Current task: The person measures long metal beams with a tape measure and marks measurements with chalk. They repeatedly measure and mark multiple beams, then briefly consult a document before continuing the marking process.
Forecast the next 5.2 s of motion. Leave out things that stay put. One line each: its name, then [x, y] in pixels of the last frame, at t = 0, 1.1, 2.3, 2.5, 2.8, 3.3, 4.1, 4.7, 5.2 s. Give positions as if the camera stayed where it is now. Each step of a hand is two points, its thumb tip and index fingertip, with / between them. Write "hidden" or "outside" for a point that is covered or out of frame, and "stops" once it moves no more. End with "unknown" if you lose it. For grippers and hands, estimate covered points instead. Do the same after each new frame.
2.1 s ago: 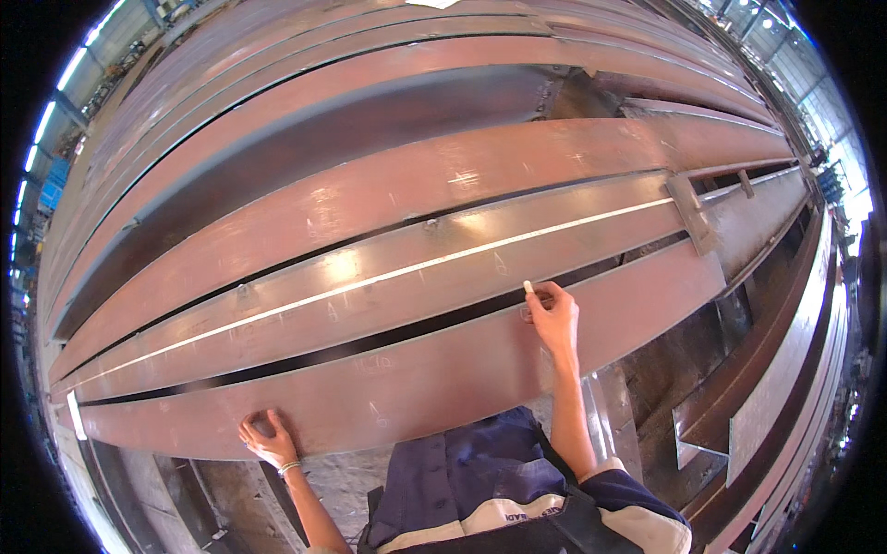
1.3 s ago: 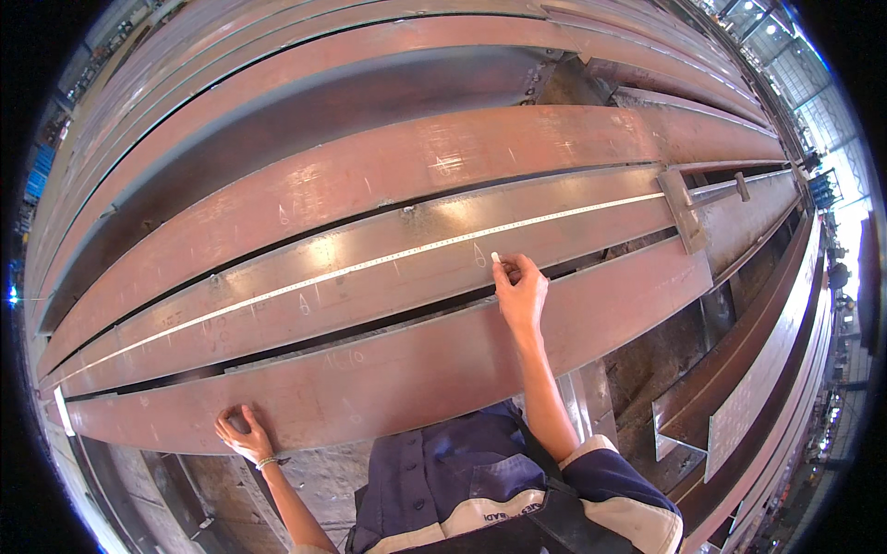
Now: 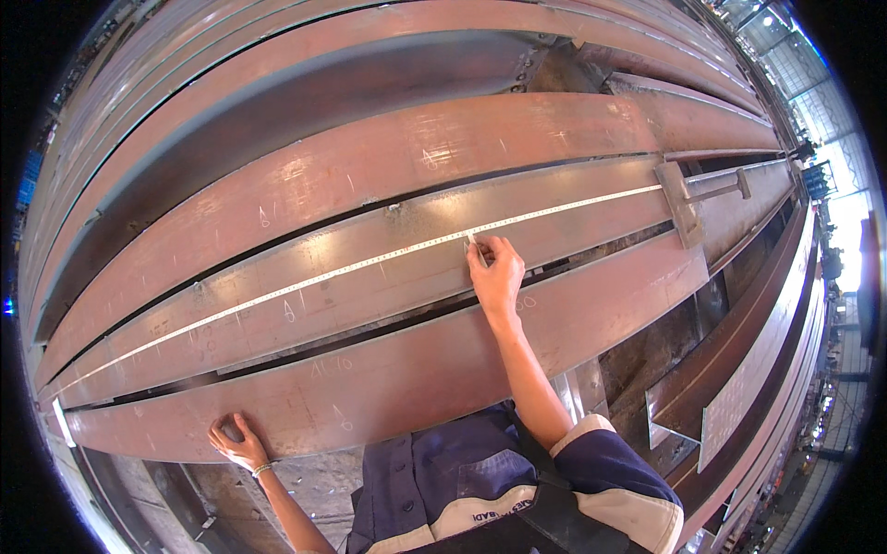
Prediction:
white chalk stick: [473, 240] [472, 240] [472, 240] [472, 240] [472, 239] [471, 240] [469, 240] [467, 239] [493, 240]
right hand: [473, 244]/[479, 246] [473, 247]/[479, 242] [472, 244]/[479, 246] [472, 245]/[480, 246] [472, 245]/[479, 246] [472, 245]/[478, 243] [470, 245]/[475, 242] [469, 246]/[473, 243] [497, 244]/[501, 238]

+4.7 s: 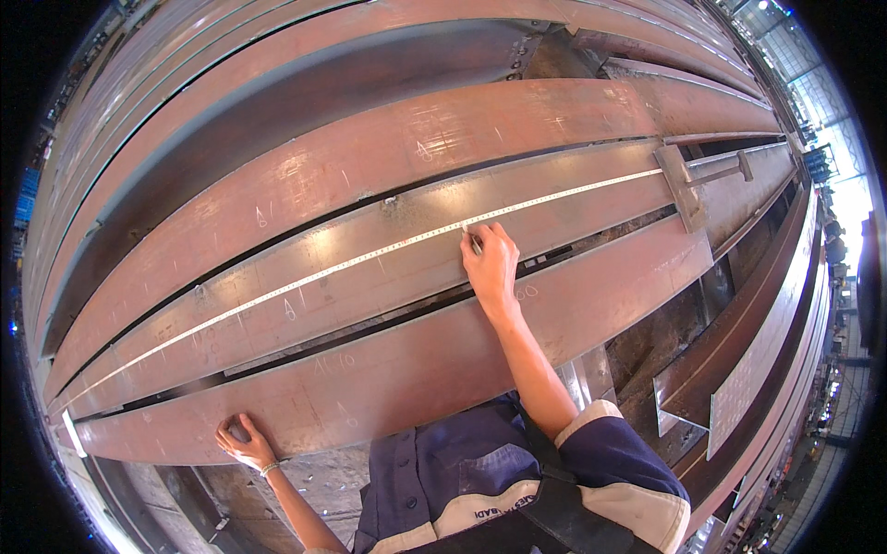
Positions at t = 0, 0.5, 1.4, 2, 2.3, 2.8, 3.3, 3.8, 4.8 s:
white chalk stick: [466, 230] [492, 230] [470, 229] [466, 229] [465, 229] [482, 236] [500, 243] [508, 241] [524, 219]
right hand: [468, 236]/[472, 233] [496, 234]/[499, 228] [473, 233]/[478, 232] [470, 233]/[475, 233] [469, 232]/[475, 232] [497, 232]/[504, 226] [501, 246]/[510, 244] [509, 247]/[519, 245] [529, 224]/[532, 224]

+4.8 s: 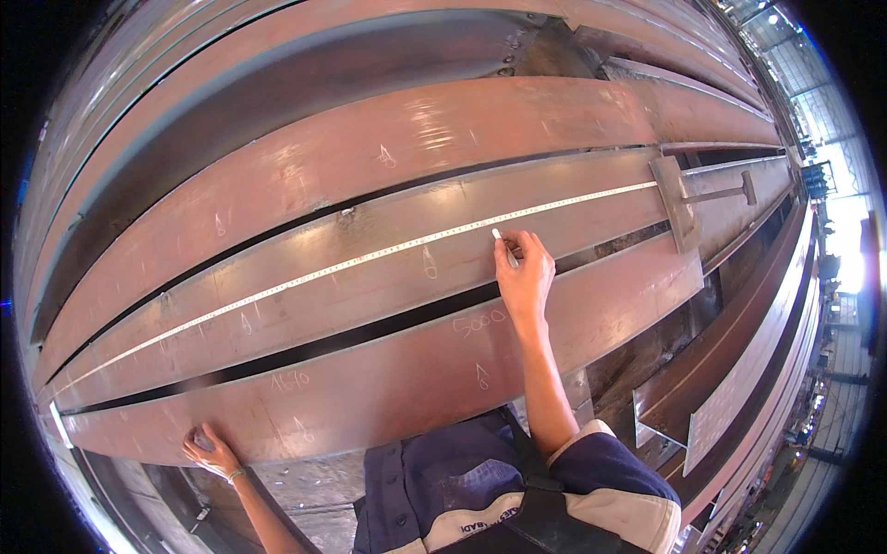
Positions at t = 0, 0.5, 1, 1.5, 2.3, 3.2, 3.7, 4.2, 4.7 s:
white chalk stick: [496, 234] [501, 227] [511, 224] [515, 221] [513, 222] [554, 246] [576, 304] [626, 354] [631, 286]
left hand: [201, 423]/[191, 429] [200, 424]/[191, 429] [200, 424]/[192, 431] [199, 424]/[191, 430] [198, 424]/[191, 431] [197, 422]/[190, 429] [194, 416]/[186, 423] [339, 412]/[319, 409] [338, 391]/[316, 396]
right hand: [501, 240]/[506, 240] [505, 234]/[507, 228] [514, 229]/[517, 225] [517, 227]/[521, 221] [518, 227]/[520, 223] [562, 249]/[562, 243] [580, 309]/[585, 304] [629, 361]/[631, 357] [634, 291]/[637, 290]

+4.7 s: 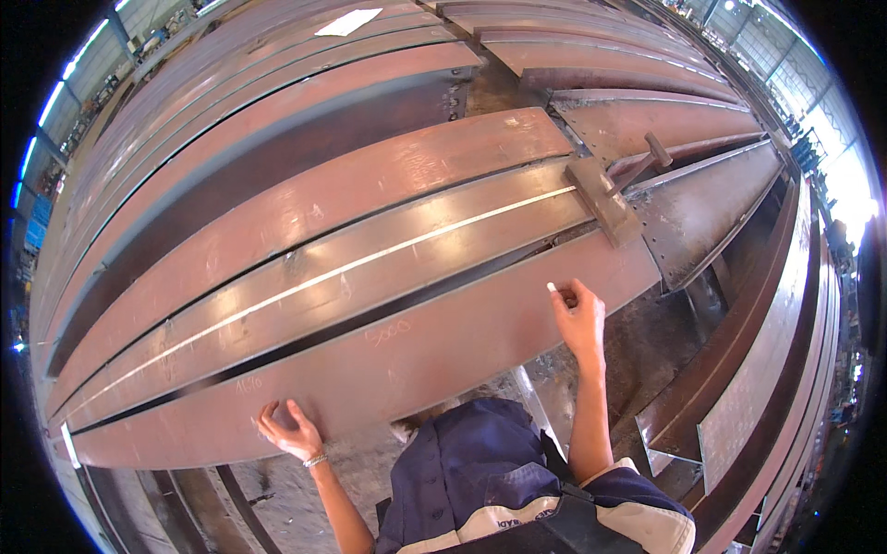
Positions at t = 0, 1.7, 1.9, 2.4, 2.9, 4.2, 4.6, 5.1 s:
white chalk stick: [552, 288] [482, 228] [481, 228] [482, 228] [482, 228] [533, 216] [526, 212] [526, 213]
right hand: [555, 292]/[561, 291] [485, 235]/[487, 230] [485, 233]/[487, 229] [484, 232]/[487, 229] [485, 231]/[487, 229] [537, 221]/[540, 222] [531, 218]/[534, 215] [529, 218]/[532, 214]

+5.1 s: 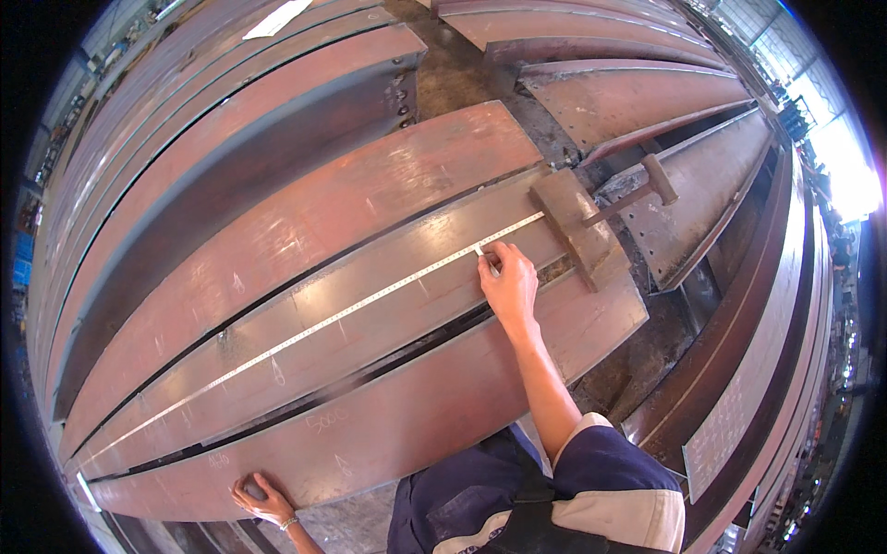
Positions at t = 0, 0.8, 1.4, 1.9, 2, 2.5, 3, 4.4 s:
white chalk stick: [480, 251] [502, 241] [501, 240] [501, 240] [502, 239] [500, 239] [500, 240] [526, 259]
right hand: [484, 258]/[489, 252] [508, 248]/[511, 242] [506, 246]/[509, 239] [507, 244]/[510, 238] [507, 244]/[511, 237] [505, 245]/[509, 238] [505, 245]/[508, 237] [533, 258]/[538, 256]

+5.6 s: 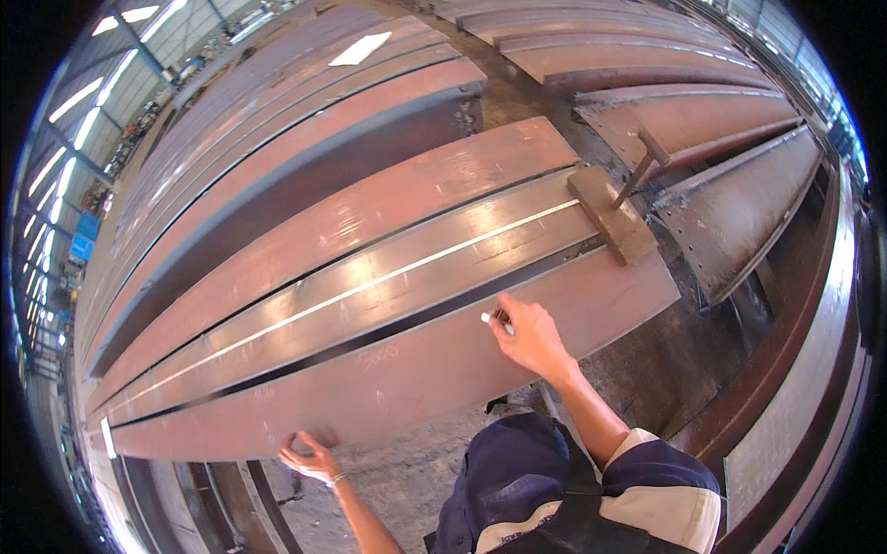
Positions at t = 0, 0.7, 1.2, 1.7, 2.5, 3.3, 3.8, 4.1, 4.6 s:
white chalk stick: [486, 319] [570, 420] [565, 449] [586, 447] [568, 179] [493, 130] [560, 143] [579, 142] [593, 142]
left hand: [301, 432]/[293, 438] [486, 537]/[479, 541] [451, 474]/[447, 467] [591, 457]/[589, 441] [594, 168]/[563, 183] [511, 119]/[474, 125] [574, 131]/[552, 157] [595, 144]/[572, 162] [607, 149]/[597, 161]
right hand: [495, 321]/[499, 315] [570, 422]/[570, 415] [560, 441]/[565, 433] [592, 456]/[594, 446] [732, 321]/[729, 321] [766, 326]/[764, 328] [731, 244]/[730, 247] [691, 201]/[690, 205] [600, 211]/[588, 206]

